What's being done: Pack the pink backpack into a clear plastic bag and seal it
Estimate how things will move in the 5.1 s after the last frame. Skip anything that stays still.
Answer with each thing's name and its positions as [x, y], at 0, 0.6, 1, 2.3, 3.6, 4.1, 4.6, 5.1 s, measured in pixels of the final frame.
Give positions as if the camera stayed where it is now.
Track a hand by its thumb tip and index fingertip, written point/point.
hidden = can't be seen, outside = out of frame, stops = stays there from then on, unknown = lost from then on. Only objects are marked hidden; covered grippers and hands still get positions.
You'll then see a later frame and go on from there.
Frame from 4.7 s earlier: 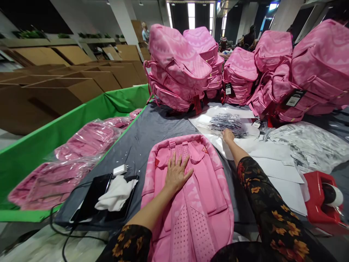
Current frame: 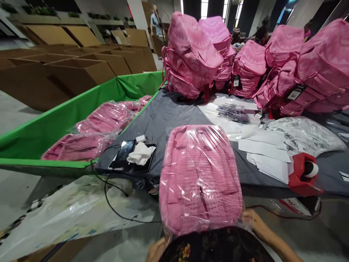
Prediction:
pink backpack: [200, 178] [195, 137] [196, 138] [196, 138] [196, 138] [196, 138] [198, 133] [198, 137]
clear plastic bag: [200, 180] [195, 144] [194, 146] [193, 149] [198, 148] [198, 149] [200, 144] [201, 147]
right hand: [237, 208]/[245, 218] [240, 152]/[241, 154] [220, 178]/[223, 168] [237, 200]/[232, 192] [255, 178]/[254, 177] [253, 174]/[258, 175] [251, 183]/[253, 182] [259, 180]/[258, 180]

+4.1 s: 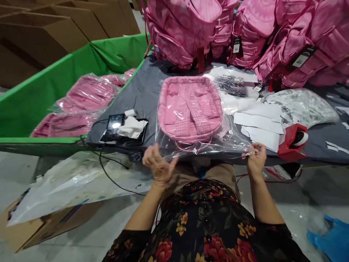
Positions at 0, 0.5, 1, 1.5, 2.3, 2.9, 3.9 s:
left hand: [178, 153]/[159, 142] [194, 137]/[194, 128] [153, 158]/[153, 160] [151, 162]/[147, 163] [160, 155]/[160, 160] [155, 167]/[154, 162] [150, 139]/[150, 138]
right hand: [246, 145]/[251, 146] [243, 154]/[246, 153] [251, 150]/[250, 150] [247, 154]/[250, 159] [240, 141]/[243, 148] [241, 155]/[245, 146] [245, 130]/[240, 133]

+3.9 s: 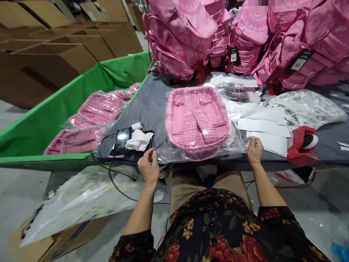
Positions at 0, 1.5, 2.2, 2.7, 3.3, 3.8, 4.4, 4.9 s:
left hand: [158, 151]/[157, 149] [203, 140]/[196, 149] [202, 142]/[196, 150] [201, 140]/[196, 149] [201, 139]/[197, 148] [202, 139]/[198, 147] [180, 141]/[179, 145] [182, 140]/[177, 147]
right hand: [251, 135]/[246, 138] [250, 136]/[249, 141] [312, 148]/[311, 156] [297, 155]/[306, 167] [210, 139]/[213, 138] [210, 140]/[213, 138] [207, 143]/[213, 139] [310, 141]/[312, 147]

